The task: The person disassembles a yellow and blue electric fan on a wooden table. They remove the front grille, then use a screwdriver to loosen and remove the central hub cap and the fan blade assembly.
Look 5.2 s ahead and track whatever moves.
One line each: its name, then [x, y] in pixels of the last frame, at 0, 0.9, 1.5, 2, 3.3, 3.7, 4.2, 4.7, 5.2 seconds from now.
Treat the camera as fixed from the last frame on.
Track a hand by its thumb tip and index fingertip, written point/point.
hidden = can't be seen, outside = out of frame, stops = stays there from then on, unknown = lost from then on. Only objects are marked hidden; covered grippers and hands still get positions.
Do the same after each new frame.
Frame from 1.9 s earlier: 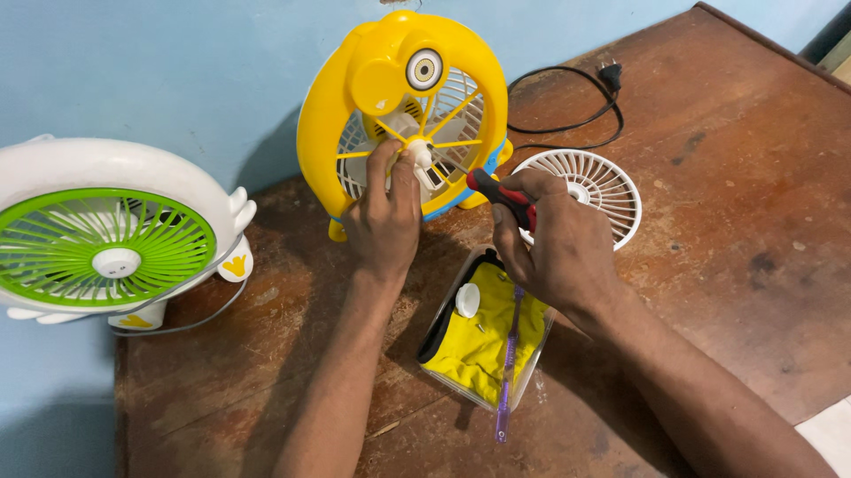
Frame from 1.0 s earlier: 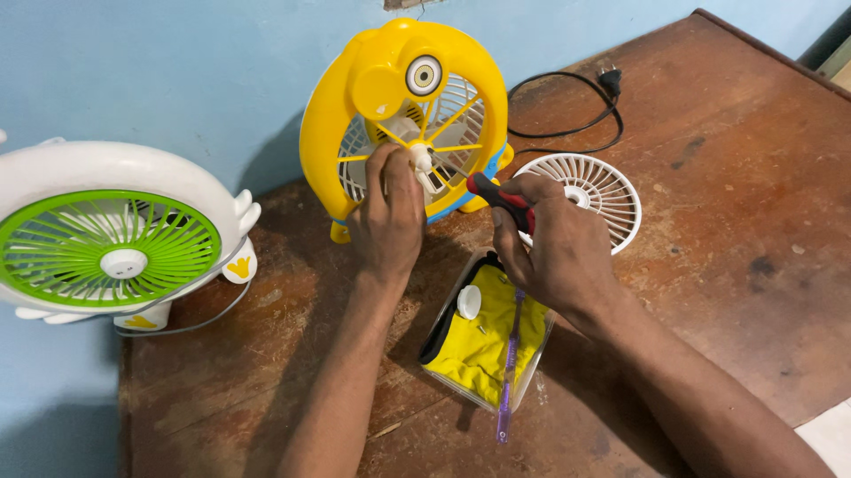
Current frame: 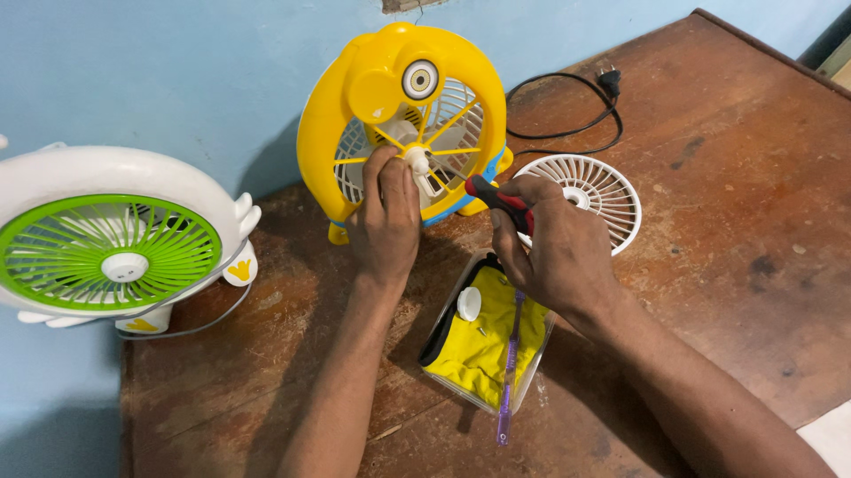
left hand: [409, 170]/[399, 161] [408, 171]/[398, 163] [411, 173]/[399, 160] [410, 172]/[401, 163] [411, 169]/[409, 154] [415, 176]/[415, 156] [416, 174]/[417, 155] [414, 173]/[414, 154] [415, 176]/[410, 157]

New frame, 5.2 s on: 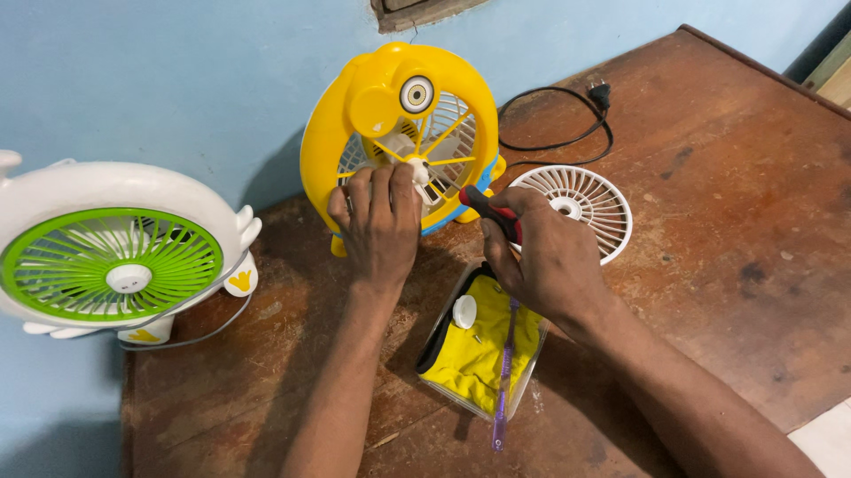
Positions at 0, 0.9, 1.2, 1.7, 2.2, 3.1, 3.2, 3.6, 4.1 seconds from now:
red and black screwdriver: [485, 207] [485, 205] [483, 205] [487, 205] [582, 164] [556, 194] [559, 195] [544, 213] [559, 204]
small white plastic hub piece: [419, 173] [422, 168] [421, 171] [421, 172] [453, 178] [500, 199] [501, 198] [491, 206] [507, 190]
left hand: [409, 186]/[404, 168] [419, 182]/[402, 177] [423, 187]/[408, 189] [424, 188]/[413, 186] [445, 197]/[438, 190] [482, 206]/[473, 195] [483, 205]/[472, 191] [476, 199]/[468, 197] [471, 207]/[466, 216]
right hand: [488, 228]/[505, 200] [483, 227]/[505, 202] [481, 228]/[502, 202] [488, 226]/[508, 202] [610, 163]/[615, 151] [518, 198]/[518, 191] [518, 197]/[520, 194] [509, 207]/[525, 210] [530, 186]/[537, 189]

